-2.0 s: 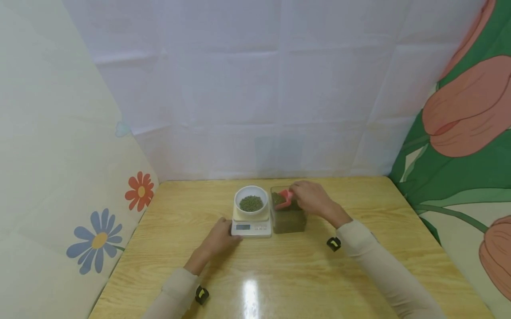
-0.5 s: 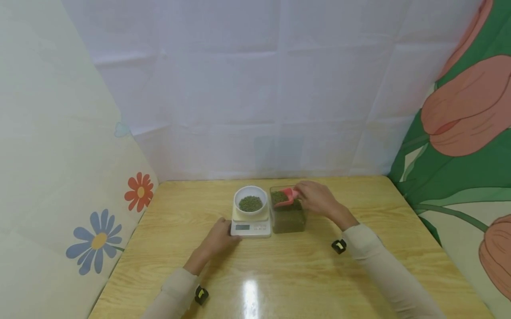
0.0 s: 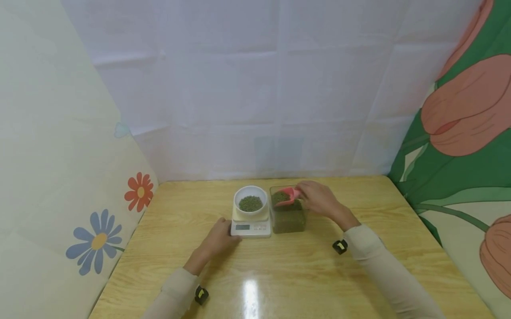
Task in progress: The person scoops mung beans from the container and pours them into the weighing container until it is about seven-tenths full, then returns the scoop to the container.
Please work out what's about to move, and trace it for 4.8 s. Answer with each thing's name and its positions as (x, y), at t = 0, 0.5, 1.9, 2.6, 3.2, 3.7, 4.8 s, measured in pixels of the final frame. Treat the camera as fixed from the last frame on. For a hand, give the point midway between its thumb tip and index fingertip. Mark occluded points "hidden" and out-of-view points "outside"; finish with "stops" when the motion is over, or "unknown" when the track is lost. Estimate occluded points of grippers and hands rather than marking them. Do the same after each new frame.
pink plastic scoop: (287, 196) (287, 194) (289, 190) (287, 186) (283, 185) (278, 184) (271, 184)
right hand: (299, 194) (300, 193) (304, 191) (301, 189) (297, 186) (292, 186) (284, 185)

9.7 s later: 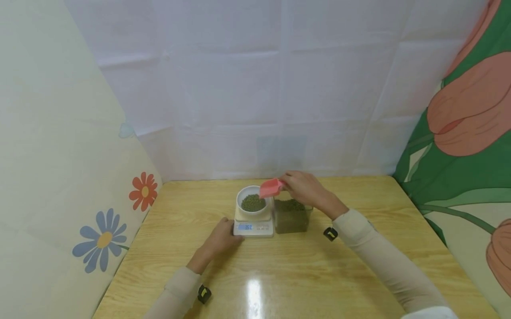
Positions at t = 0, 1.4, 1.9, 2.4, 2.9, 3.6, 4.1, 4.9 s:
pink plastic scoop: (272, 187) (289, 186) (292, 187) (294, 191) (294, 194) (291, 197) (289, 199) (286, 201)
right hand: (282, 187) (301, 186) (304, 187) (305, 190) (306, 195) (302, 197) (300, 198) (298, 201)

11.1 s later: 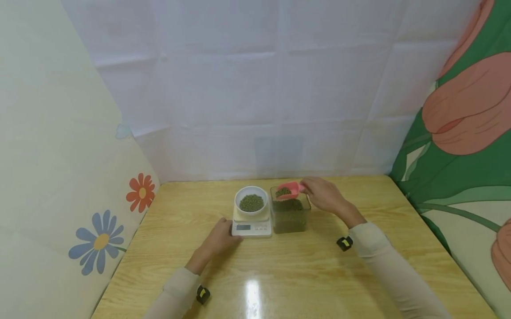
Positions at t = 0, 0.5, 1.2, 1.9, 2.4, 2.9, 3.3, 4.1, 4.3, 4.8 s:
pink plastic scoop: (289, 190) (291, 188) (289, 184) (282, 182) (276, 182) (272, 184) stops
right hand: (303, 191) (305, 190) (304, 186) (296, 184) (289, 184) (285, 184) stops

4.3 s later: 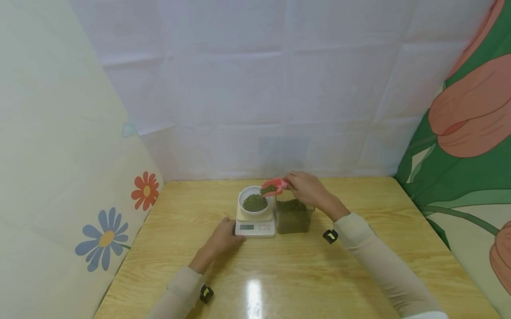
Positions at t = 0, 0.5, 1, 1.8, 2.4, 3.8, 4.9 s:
pink plastic scoop: (274, 186) (274, 187) (274, 187) (274, 187) (274, 188) (282, 186) (296, 188)
right hand: (286, 186) (286, 187) (285, 187) (284, 188) (285, 188) (294, 186) (308, 189)

